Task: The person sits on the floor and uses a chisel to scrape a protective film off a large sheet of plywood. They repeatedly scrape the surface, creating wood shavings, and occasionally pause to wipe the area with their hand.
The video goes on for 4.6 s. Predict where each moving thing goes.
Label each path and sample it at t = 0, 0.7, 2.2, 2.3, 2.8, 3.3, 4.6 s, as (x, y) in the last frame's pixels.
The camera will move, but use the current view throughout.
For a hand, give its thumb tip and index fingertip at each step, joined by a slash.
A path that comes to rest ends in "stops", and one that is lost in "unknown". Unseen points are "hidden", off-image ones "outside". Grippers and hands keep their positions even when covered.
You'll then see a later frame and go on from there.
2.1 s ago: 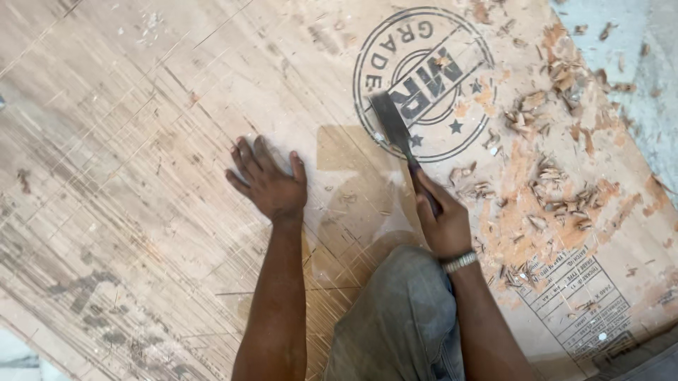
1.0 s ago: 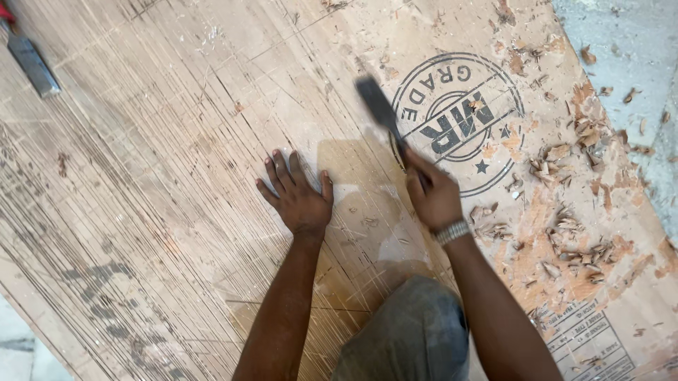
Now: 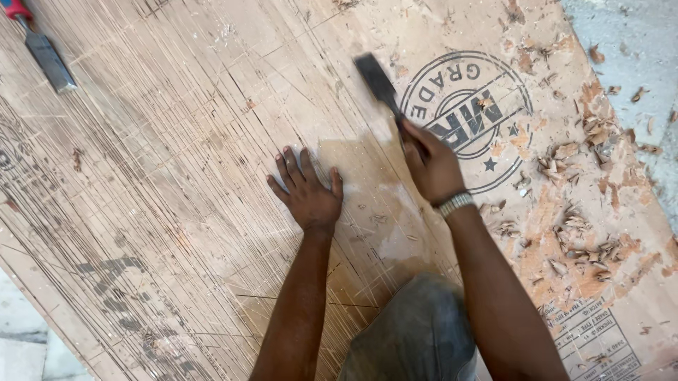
wooden-handled chisel: (397, 113) (433, 178) (422, 103) (421, 108) (429, 146) (429, 151) (419, 133)
right hand: (408, 149)/(408, 125) (443, 208)/(446, 187) (426, 132)/(430, 111) (428, 141)/(431, 120) (442, 178)/(444, 157) (443, 182)/(445, 161) (423, 162)/(429, 141)

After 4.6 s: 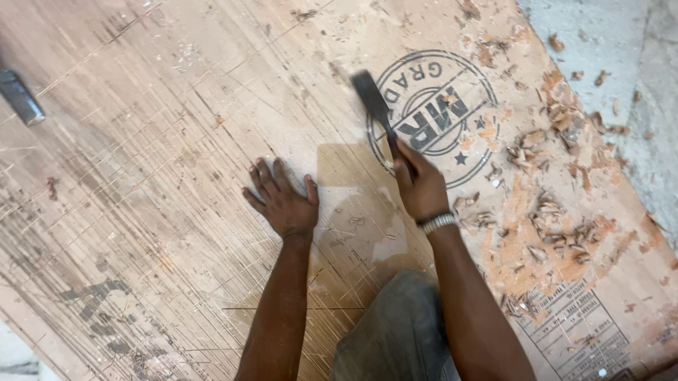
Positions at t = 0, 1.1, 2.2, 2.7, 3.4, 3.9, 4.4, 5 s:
wooden-handled chisel: (390, 132) (374, 134) (363, 156) (330, 103) (338, 128) (303, 69) (521, 283) outside
left hand: (308, 177)/(274, 161) (309, 175)/(277, 157) (309, 175)/(276, 159) (305, 172)/(272, 156) (305, 171)/(272, 154) (306, 173)/(273, 156) (304, 169)/(271, 153) (513, 353)/(524, 318)
right hand: (397, 161)/(400, 139) (384, 167)/(386, 144) (381, 188)/(378, 165) (345, 136)/(343, 114) (352, 153)/(354, 130) (314, 103)/(317, 81) (530, 316)/(514, 296) outside

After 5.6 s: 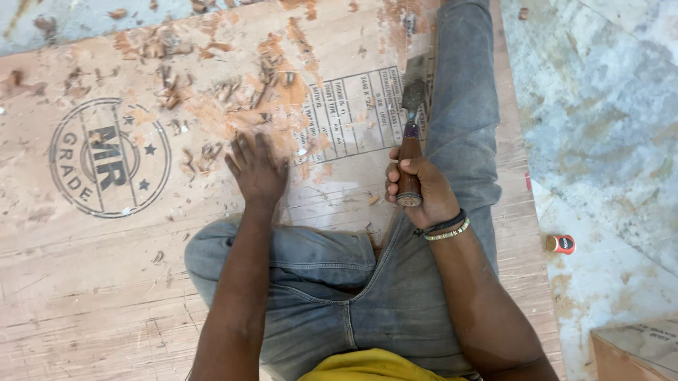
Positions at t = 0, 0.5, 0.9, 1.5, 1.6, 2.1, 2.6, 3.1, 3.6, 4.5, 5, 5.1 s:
wooden-handled chisel: (411, 129) (360, 156) (334, 194) (317, 179) (316, 192) (330, 194) (309, 166) (334, 189) (337, 218) (394, 156) (393, 145) (393, 145)
left hand: (293, 159)/(262, 134) (306, 180)/(293, 170) (337, 185)/(338, 202) (320, 181)/(324, 192) (317, 182)/(323, 193) (331, 180)/(332, 198) (311, 162)/(318, 178) (332, 204)/(329, 203) (328, 246)/(339, 231) (394, 197)/(386, 189) (380, 170)/(374, 186) (380, 171)/(368, 181)
right hand: (405, 160)/(394, 153) (365, 198)/(371, 183) (351, 236)/(347, 199) (336, 229)/(331, 195) (330, 230)/(326, 196) (341, 238)/(336, 198) (328, 215)/(330, 179) (337, 214)/(340, 205) (308, 200)/(311, 217) (395, 136)/(385, 139) (402, 136)/(388, 143) (403, 138)/(385, 147)

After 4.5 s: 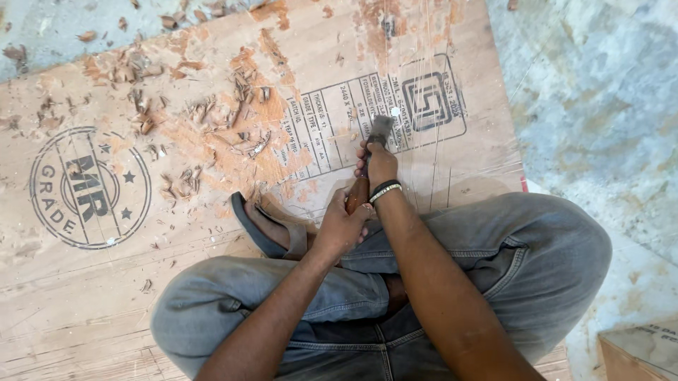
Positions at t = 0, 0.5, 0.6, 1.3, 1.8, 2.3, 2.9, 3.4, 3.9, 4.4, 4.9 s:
wooden-handled chisel: (369, 161) (368, 149) (369, 149) (376, 144) (352, 153) (370, 149) (374, 147) (374, 142) (371, 150) (372, 150) (371, 135)
left hand: (369, 206)/(360, 198) (354, 178)/(352, 194) (356, 178)/(345, 189) (354, 183)/(347, 178) (343, 181)/(334, 189) (359, 178)/(347, 185) (363, 177)/(352, 184) stops
right hand: (370, 139)/(361, 143) (379, 138)/(365, 147) (380, 140)/(361, 151) (382, 137)/(363, 147) (363, 132)/(347, 147) (382, 135)/(364, 148) (386, 134)/(369, 146) (384, 132)/(368, 146) (385, 133)/(368, 147) (385, 132)/(367, 145) (379, 136)/(368, 146)

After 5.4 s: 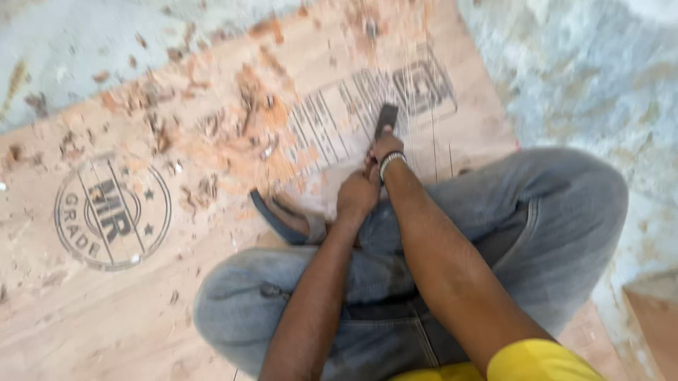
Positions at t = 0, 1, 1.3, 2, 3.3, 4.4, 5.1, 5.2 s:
wooden-handled chisel: (379, 144) (378, 149) (378, 145) (375, 141) (364, 155) (358, 153) (370, 133) (382, 133)
left hand: (376, 164)/(366, 178) (374, 174)/(364, 187) (372, 165)/(360, 178) (373, 163)/(365, 177) (364, 177)/(354, 192) (357, 177)/(354, 199) (370, 165)/(361, 178) (377, 160)/(367, 173)
right hand: (387, 124)/(373, 143) (384, 132)/(372, 152) (388, 127)/(372, 146) (386, 123)/(371, 141) (368, 138)/(357, 158) (363, 137)/(353, 157) (377, 119)/(367, 139) (386, 113)/(375, 133)

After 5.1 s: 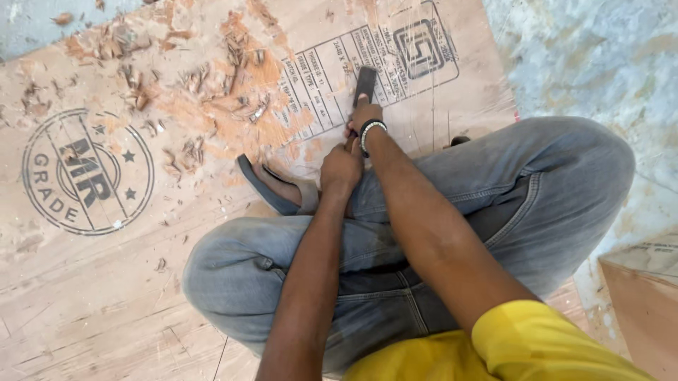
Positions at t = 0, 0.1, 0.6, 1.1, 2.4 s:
wooden-handled chisel: (359, 110) (371, 111) (355, 134) (356, 134) (346, 106)
left hand: (360, 143)/(350, 158) (367, 137)/(356, 152) (350, 160)/(335, 172) (352, 163)/(336, 176) (314, 157)/(292, 148)
right hand: (366, 96)/(355, 117) (376, 90)/(364, 111) (364, 123)/(348, 138) (365, 121)/(349, 138) (338, 104)/(333, 108)

